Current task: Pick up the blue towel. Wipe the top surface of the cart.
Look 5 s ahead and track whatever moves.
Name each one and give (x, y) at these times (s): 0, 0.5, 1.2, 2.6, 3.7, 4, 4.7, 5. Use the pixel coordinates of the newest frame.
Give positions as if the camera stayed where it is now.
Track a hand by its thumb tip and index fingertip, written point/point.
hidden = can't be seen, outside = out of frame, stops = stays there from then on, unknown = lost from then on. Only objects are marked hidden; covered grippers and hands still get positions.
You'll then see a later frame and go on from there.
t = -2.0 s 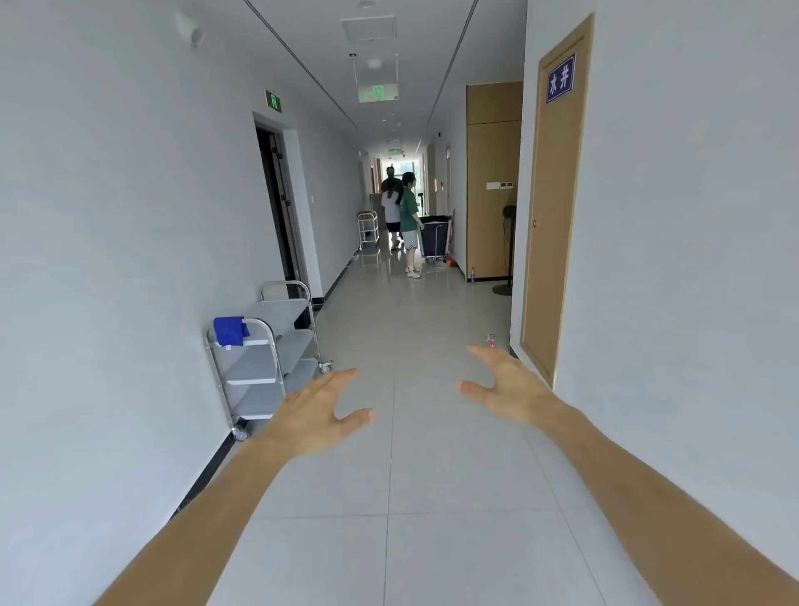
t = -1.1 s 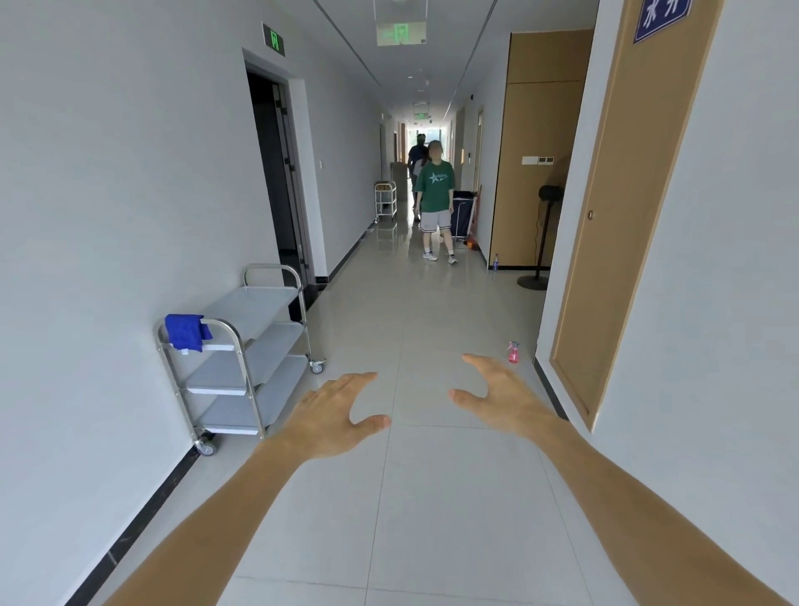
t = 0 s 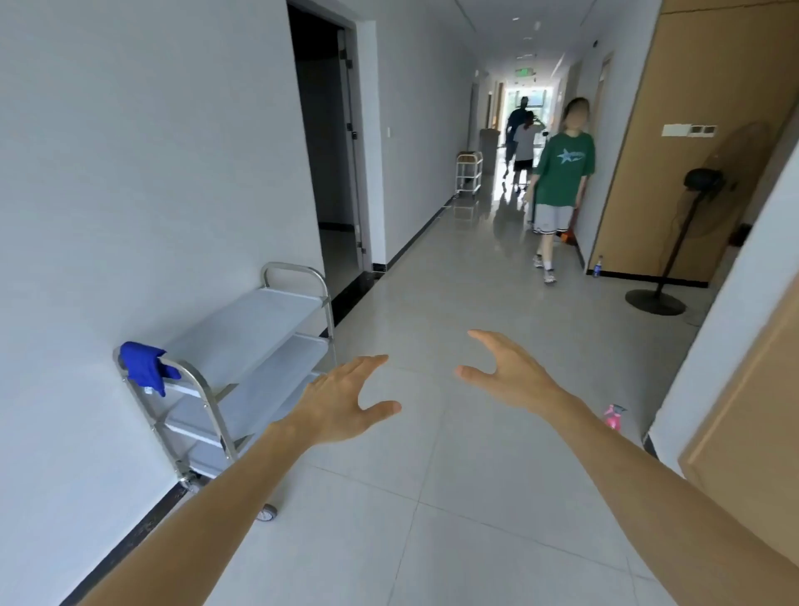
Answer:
blue towel: (145, 366) (145, 366) (145, 366) (145, 366) (143, 352) (150, 361) (171, 364) (168, 382)
left hand: (397, 402)/(386, 355) (348, 320)/(338, 297) (263, 296)/(249, 286) (154, 338)/(149, 351) (111, 312)/(118, 315) (110, 330)/(114, 335) (145, 332)/(140, 339) (146, 360)/(135, 355)
right hand: (460, 367)/(470, 330) (389, 302)/(397, 283) (293, 281)/(294, 270) (182, 311)/(179, 308) (151, 309)/(140, 316) (144, 313)/(140, 317) (158, 321)/(151, 324) (162, 341)/(159, 344)

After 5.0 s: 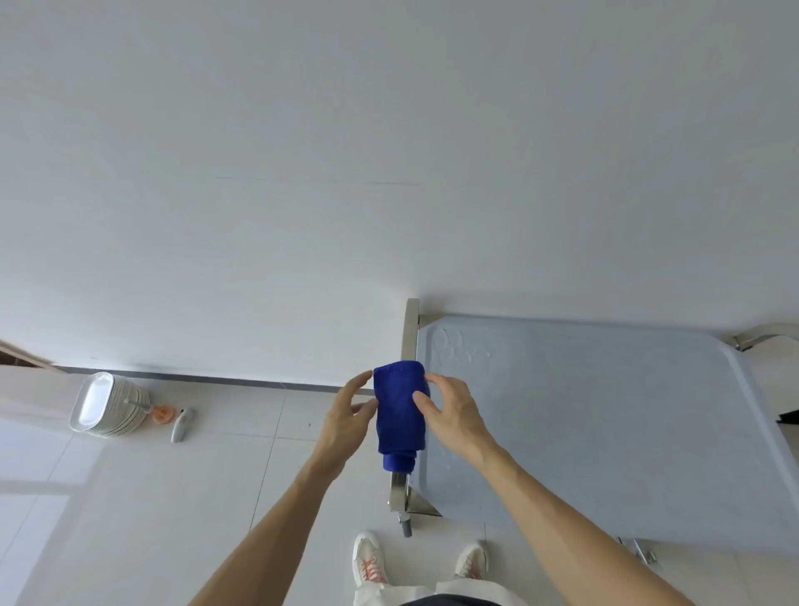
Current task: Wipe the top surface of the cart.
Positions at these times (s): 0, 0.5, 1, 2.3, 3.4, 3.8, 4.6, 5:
blue towel: (401, 411) (408, 375) (410, 378) (413, 355) (394, 389) (387, 422) (435, 449) (464, 469)
left hand: (372, 403)/(376, 375) (378, 431)/(383, 414) (390, 440)/(411, 479) (392, 439)/(412, 464) (380, 469)/(396, 464) (389, 482)/(401, 499) (371, 482)/(397, 468) (411, 493)/(392, 464)
right hand: (418, 393)/(424, 376) (385, 362)/(422, 340) (387, 368)/(401, 332) (395, 353)/(404, 315) (386, 431)/(382, 407) (374, 491)/(380, 466) (451, 508)/(455, 488) (432, 528)/(435, 505)

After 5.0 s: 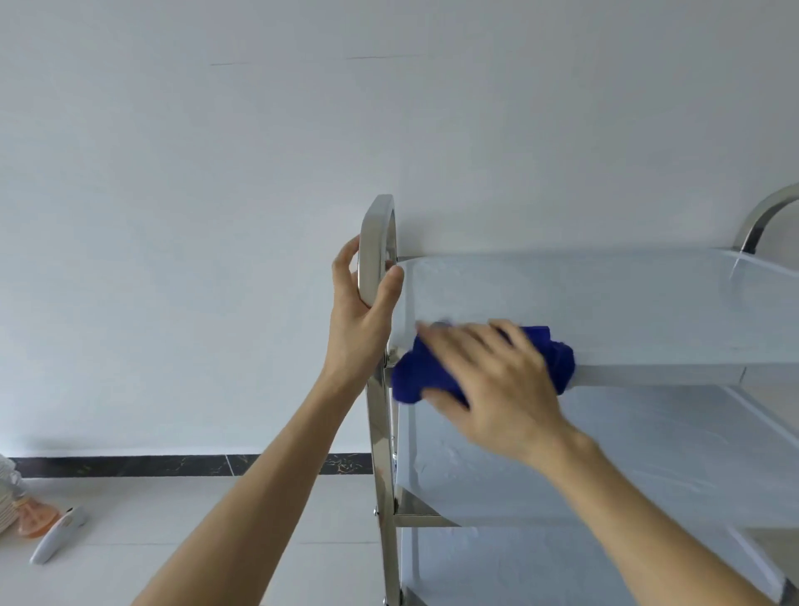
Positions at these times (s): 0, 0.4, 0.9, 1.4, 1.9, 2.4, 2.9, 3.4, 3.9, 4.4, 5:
blue towel: (474, 360) (476, 366) (551, 365) (608, 366) (615, 375) (492, 395) (406, 393) (611, 377) (460, 370) (607, 364) (533, 366)
left hand: (394, 268)/(366, 239) (389, 269)/(367, 238) (388, 267)/(366, 237) (390, 268)/(374, 234) (361, 269)/(354, 235) (201, 271)/(206, 260) (302, 337)/(310, 316) (323, 335)/(336, 336) (317, 326)/(333, 329) (327, 327)/(337, 336) (402, 327)/(405, 335)
right hand: (435, 371)/(433, 318) (420, 377)/(433, 337) (485, 375)/(506, 335) (561, 367)/(563, 332) (565, 381)/(559, 339) (456, 405)/(439, 370) (376, 400)/(354, 366) (550, 388)/(558, 343) (397, 372)/(419, 340) (546, 342)/(563, 338) (474, 381)/(496, 335)

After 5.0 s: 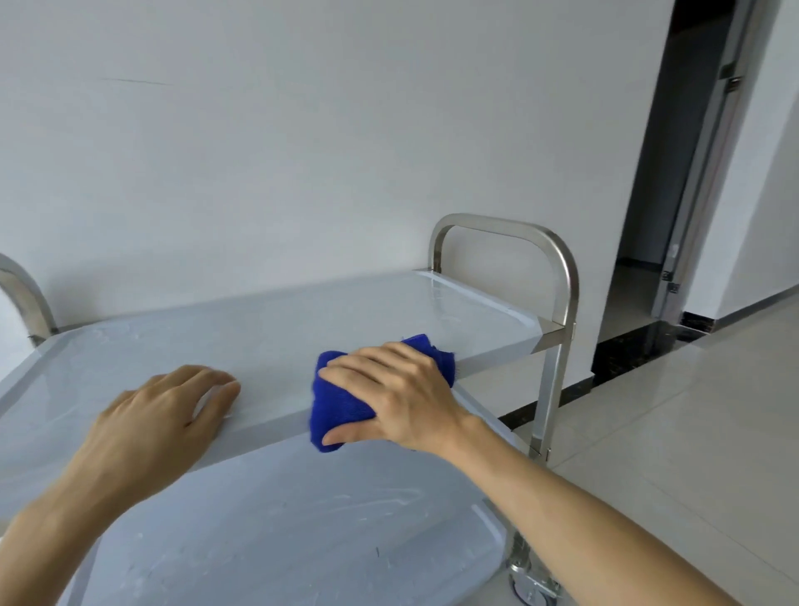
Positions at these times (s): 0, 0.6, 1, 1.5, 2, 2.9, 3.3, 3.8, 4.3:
blue towel: (375, 387) (533, 343) (479, 351) (574, 262) (549, 271) (525, 242) (483, 228) (506, 237) (460, 226)
left hand: (229, 383)/(237, 390) (363, 343)/(361, 345) (406, 333)/(410, 328) (425, 327)/(422, 332) (471, 331)/(475, 321) (459, 341)/(456, 321) (434, 318)/(429, 306) (424, 315)/(415, 309) (425, 317)/(415, 308)
right hand: (322, 419)/(336, 366) (504, 333)/(509, 322) (434, 384)/(447, 336) (556, 253)/(580, 225) (540, 265)/(557, 231) (508, 221)/(527, 211) (455, 216)/(465, 209) (479, 220)/(490, 214) (447, 236)/(437, 223)

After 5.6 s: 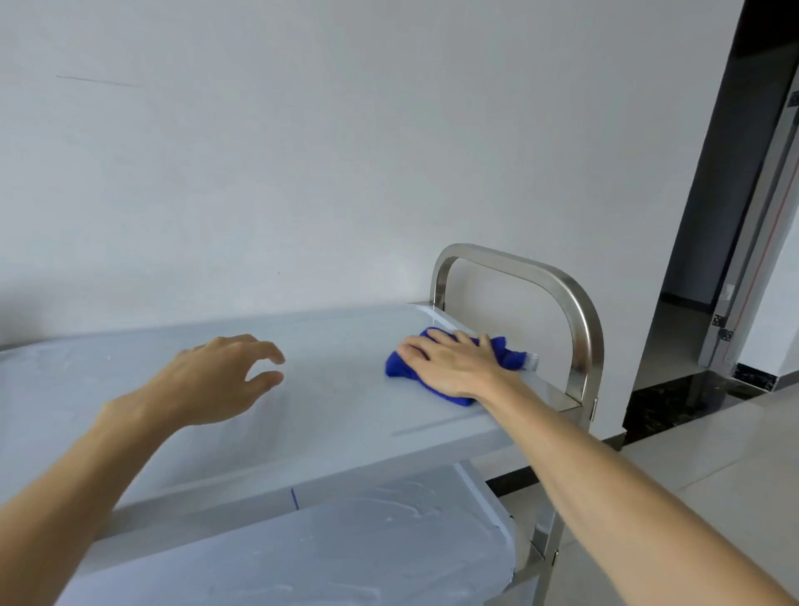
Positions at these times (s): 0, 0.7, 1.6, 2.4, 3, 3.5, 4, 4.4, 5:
blue towel: (452, 365) (449, 345) (404, 340) (385, 316) (422, 322) (312, 367) (314, 380) (325, 384) (241, 385)
left hand: (281, 372)/(287, 361) (271, 370)/(280, 365) (273, 369)/(279, 366) (282, 361)/(285, 357) (267, 359)/(270, 365) (204, 346)/(221, 341) (276, 327)/(282, 336) (350, 384)/(353, 352) (279, 379)/(274, 345)
right hand: (407, 348)/(403, 349) (403, 335)/(415, 331) (354, 336)/(362, 328) (345, 311)/(361, 300) (389, 318)/(398, 321) (268, 379)/(258, 366) (410, 358)/(397, 356) (416, 363)/(397, 360) (381, 365)/(381, 359)

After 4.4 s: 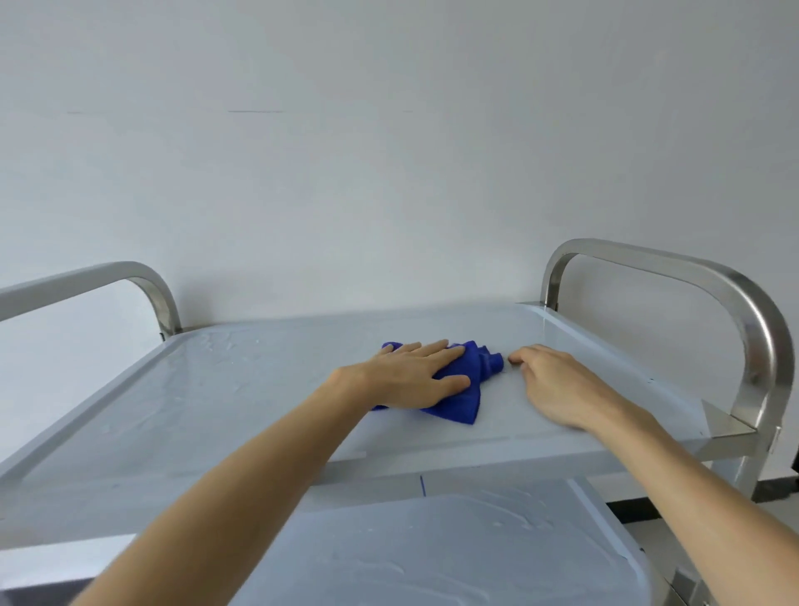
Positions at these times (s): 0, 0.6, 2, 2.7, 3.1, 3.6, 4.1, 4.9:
blue towel: (439, 379) (363, 373) (320, 349) (301, 333) (436, 322) (249, 338) (384, 343) (190, 369)
left hand: (466, 381)/(465, 350) (398, 370)/(390, 338) (340, 339)/(332, 321) (318, 326)/(318, 311) (449, 319)/(450, 309) (264, 329)/(263, 317) (390, 341)/(395, 322) (198, 357)/(205, 343)
right hand: (533, 365)/(510, 360) (495, 364)/(492, 359) (420, 367)/(412, 351) (422, 368)/(411, 351) (425, 366)/(413, 351) (423, 367)/(410, 352) (425, 367)/(412, 353) (340, 368)/(337, 354)

